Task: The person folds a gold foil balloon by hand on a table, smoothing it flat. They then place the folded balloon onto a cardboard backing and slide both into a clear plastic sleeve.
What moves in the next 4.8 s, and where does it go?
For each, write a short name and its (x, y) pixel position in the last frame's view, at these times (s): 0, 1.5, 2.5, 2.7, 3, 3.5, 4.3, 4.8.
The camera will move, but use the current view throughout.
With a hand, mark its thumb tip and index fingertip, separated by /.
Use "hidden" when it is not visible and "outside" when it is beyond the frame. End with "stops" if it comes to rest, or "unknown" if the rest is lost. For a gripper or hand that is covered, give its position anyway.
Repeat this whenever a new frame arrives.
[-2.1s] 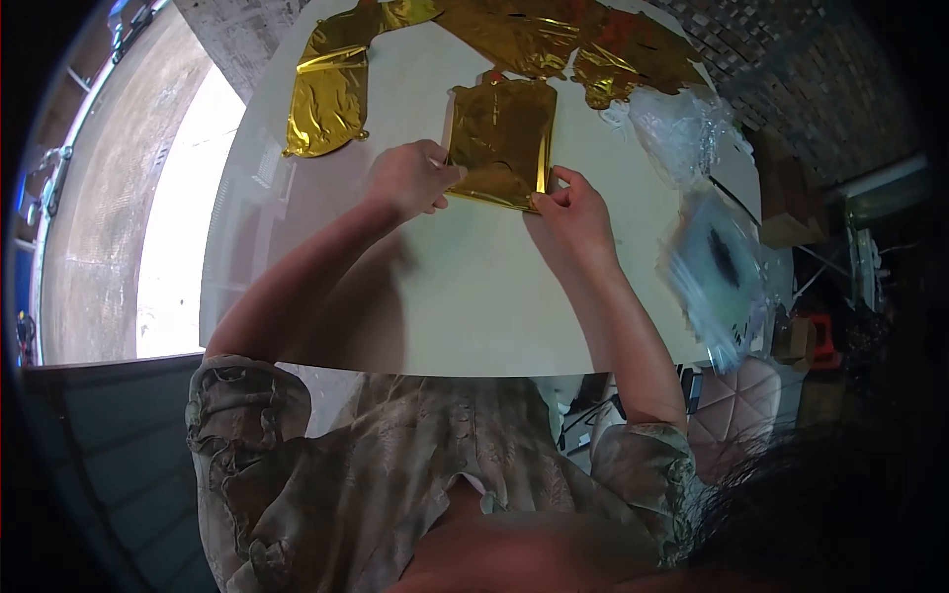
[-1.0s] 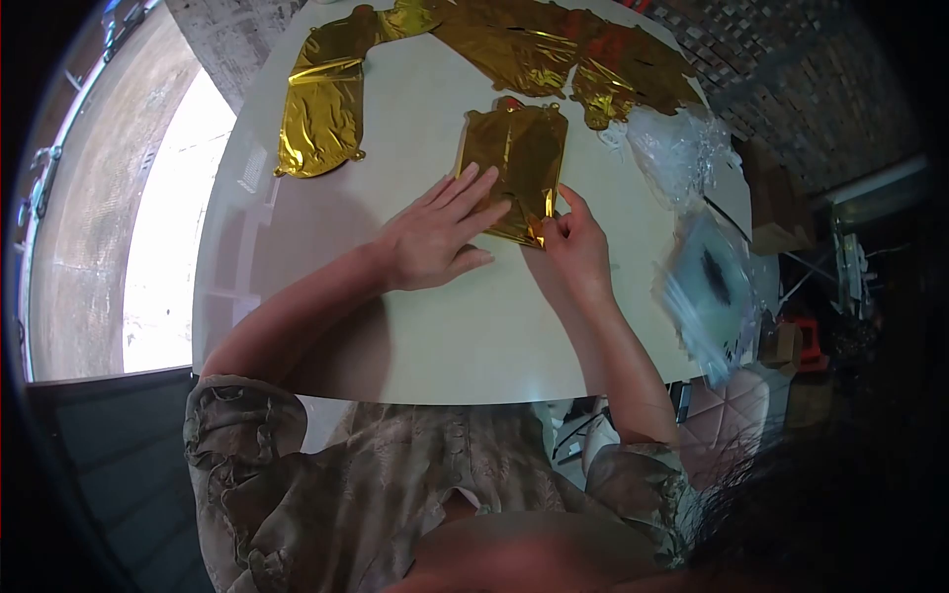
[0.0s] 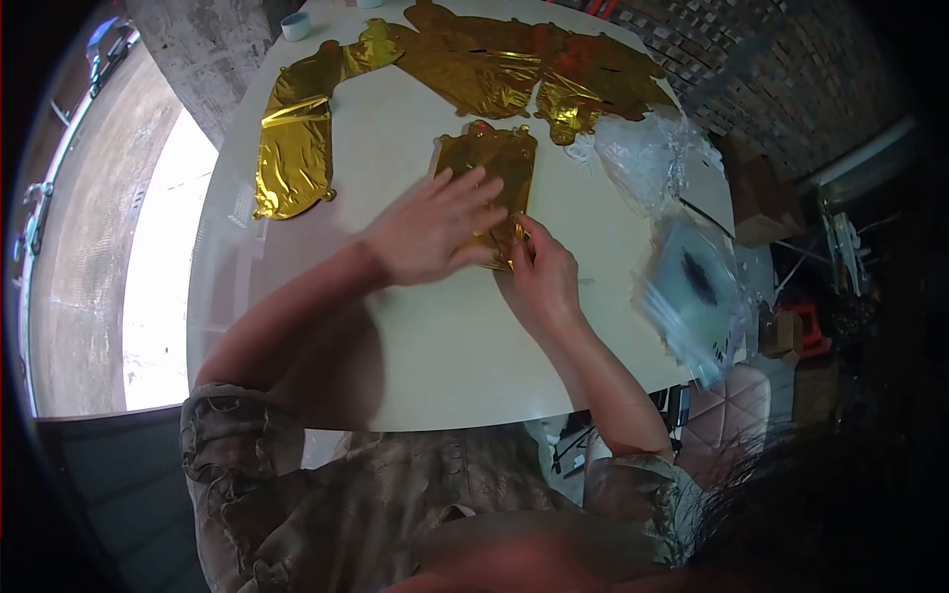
folded gold foil balloon: (489, 185) (485, 193) (479, 197) (480, 198) (489, 185) (481, 191) (479, 202) (476, 277)
left hand: (476, 243)/(491, 198) (475, 280)/(491, 228) (441, 159)/(427, 151) (453, 168)/(434, 158) (463, 249)/(473, 192) (461, 225)/(460, 174) (439, 250)/(417, 244) (446, 363)/(441, 309)
right hand: (517, 245)/(520, 218) (495, 286)/(508, 227) (481, 256)/(510, 185) (480, 256)/(511, 185) unknown

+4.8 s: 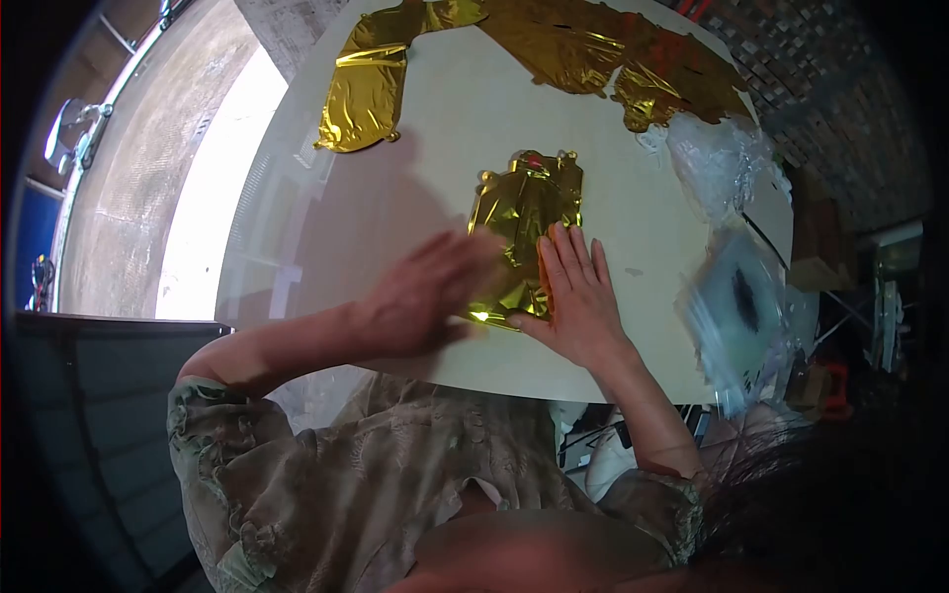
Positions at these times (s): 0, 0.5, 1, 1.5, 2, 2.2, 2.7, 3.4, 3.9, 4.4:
folded gold foil balloon: (523, 240) (518, 235) (525, 230) (528, 237) (524, 241) (524, 238) (532, 234) (533, 298) (527, 313) (528, 317)
left hand: (475, 320)/(482, 263) (475, 353)/(503, 282) (494, 327)/(524, 256) (494, 329)/(524, 258) (500, 329)/(525, 258) (499, 328)/(525, 255) (493, 233)/(474, 160) (462, 302)/(499, 291) (538, 296)/(567, 258) (537, 303)/(569, 260)
right hand: (516, 317)/(549, 236) (518, 308)/(541, 235) (529, 299)/(549, 236) (568, 248)/(585, 243) (560, 237)/(576, 233) (546, 238)/(556, 240) (571, 237)/(570, 233) (581, 330)/(568, 307) (570, 343)/(554, 328) (584, 354)/(571, 336)

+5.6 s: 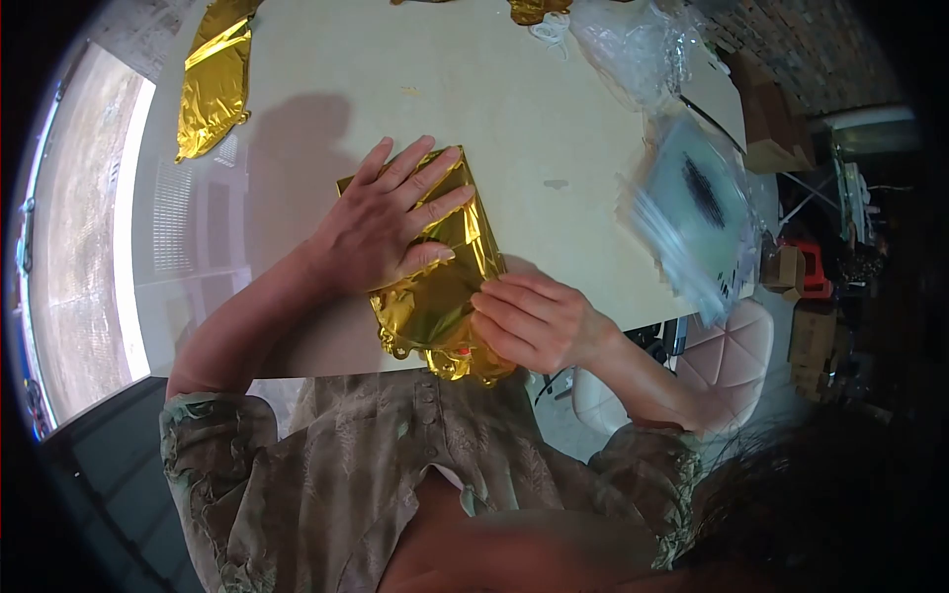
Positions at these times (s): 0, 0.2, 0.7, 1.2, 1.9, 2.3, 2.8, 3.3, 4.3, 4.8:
folded gold foil balloon: (433, 270) (434, 267) (430, 270) (429, 269) (432, 267) (430, 273) (426, 274) (424, 273) (429, 253) (424, 244)
right hand: (494, 322)/(484, 315) (494, 324)/(484, 315) (504, 333)/(485, 322) (504, 328)/(484, 320) (506, 380)/(498, 332) (533, 340)/(510, 327) (524, 294)/(480, 283) (507, 284)/(473, 279) (498, 300)/(455, 272) (509, 280)/(463, 265)

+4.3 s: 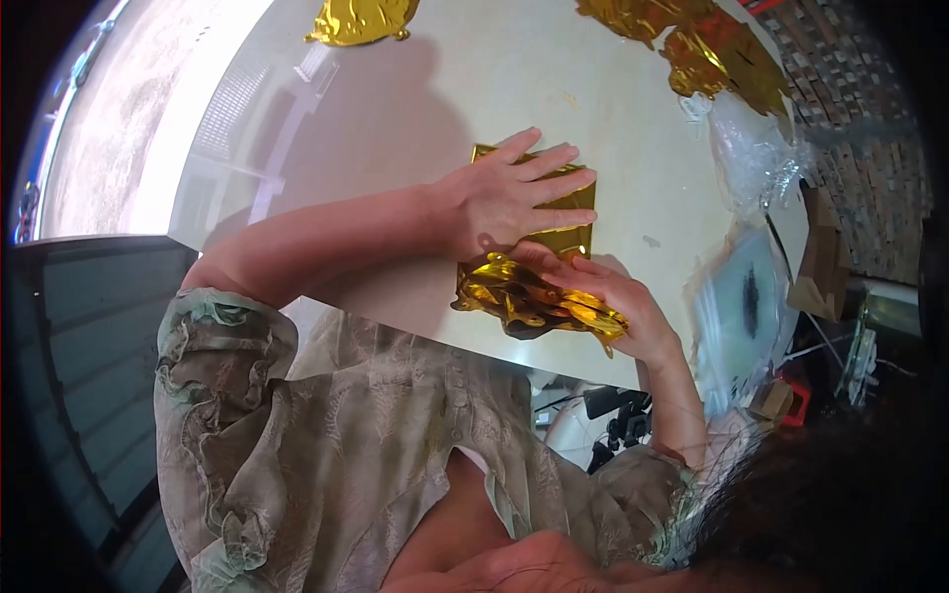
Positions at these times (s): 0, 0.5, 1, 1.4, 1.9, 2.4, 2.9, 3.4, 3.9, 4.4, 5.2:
folded gold foil balloon: (534, 252) (532, 242) (529, 250) (529, 258) (534, 225) (534, 221) (538, 212) (532, 209) (534, 212) (536, 217) (542, 224)
left hand: (539, 254)/(588, 217) (518, 236)/(563, 176) (465, 302)/(487, 284) (458, 300)/(486, 282) (473, 289)/(479, 269) (490, 355)/(548, 307) (482, 350)/(547, 280) unknown
right hand: (574, 320)/(555, 280) (586, 308)/(563, 278) (572, 316)/(554, 291) (582, 319)/(575, 302) (583, 304)/(583, 292) (581, 271)/(584, 276) (581, 272)/(585, 271) (581, 253)/(577, 245) (583, 243)/(583, 228) (586, 244)/(594, 243) (577, 285)/(595, 272)

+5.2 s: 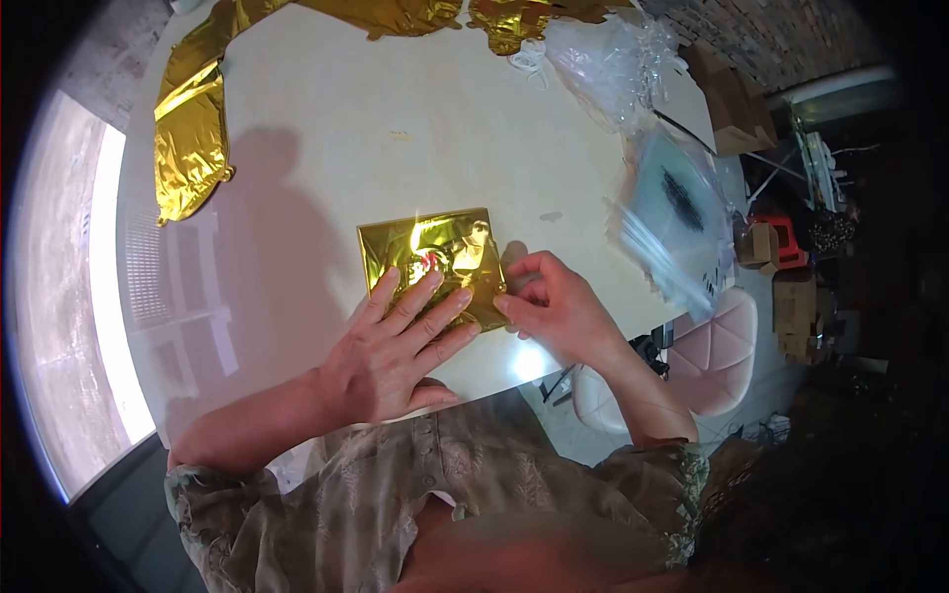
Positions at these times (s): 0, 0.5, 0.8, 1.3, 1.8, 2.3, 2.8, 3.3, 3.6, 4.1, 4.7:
folded gold foil balloon: (434, 271) (437, 276) (433, 282) (434, 281) (434, 282) (427, 278) stops
left hand: (447, 402)/(472, 326) (436, 373)/(456, 311) (442, 357)/(473, 297) (441, 360)/(474, 292) (445, 363)/(480, 297) (444, 365)/(471, 293) (444, 366)/(467, 288) (446, 355)/(462, 287) (391, 299)/(402, 252) (439, 426)/(431, 343) (435, 424)/(433, 344)
right hand: (498, 305)/(510, 278) (497, 299)/(500, 304) (495, 300)/(496, 304) (485, 276)/(498, 274) (484, 271)/(492, 276) (481, 372)/(472, 319) (479, 372)/(476, 312) (462, 328)/(451, 259) (467, 315)/(449, 254) (462, 315)/(448, 254) (467, 376)/(440, 316)

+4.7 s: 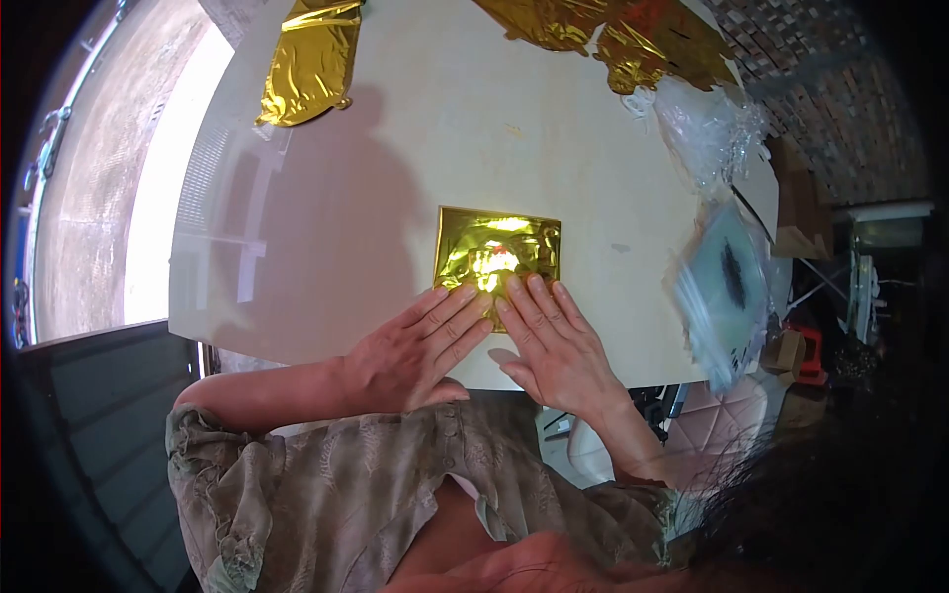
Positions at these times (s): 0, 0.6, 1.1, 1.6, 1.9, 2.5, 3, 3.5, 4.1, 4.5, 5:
folded gold foil balloon: (497, 267) (502, 271) (503, 275) (545, 297) (547, 263) (526, 282) (517, 277) (520, 279) (519, 268) (516, 242) (386, 189)
cardboard backing sheet: (758, 190) (758, 190) (758, 190) (758, 190) (758, 190) (758, 190) (758, 190) (766, 190) (767, 183) (857, 231) (548, 269)
left hand: (457, 400)/(486, 323) (476, 357)/(487, 319) (484, 336)/(492, 317) (492, 322)/(514, 308) (492, 248)/(497, 241) (499, 261)/(496, 248) (496, 259)/(493, 251) (487, 255)/(482, 253) (492, 248)/(484, 241) (475, 225)/(472, 224) (336, 216)/(354, 200)
right hand: (503, 365)/(501, 299) (508, 358)/(507, 294) (519, 335)/(515, 287) (566, 349)/(587, 279) (603, 259)/(588, 237) (568, 222)/(563, 201) (540, 208)/(537, 209) (766, 244)/(775, 225) (759, 219)/(758, 213) (835, 252)/(841, 241) (645, 256)/(631, 233)

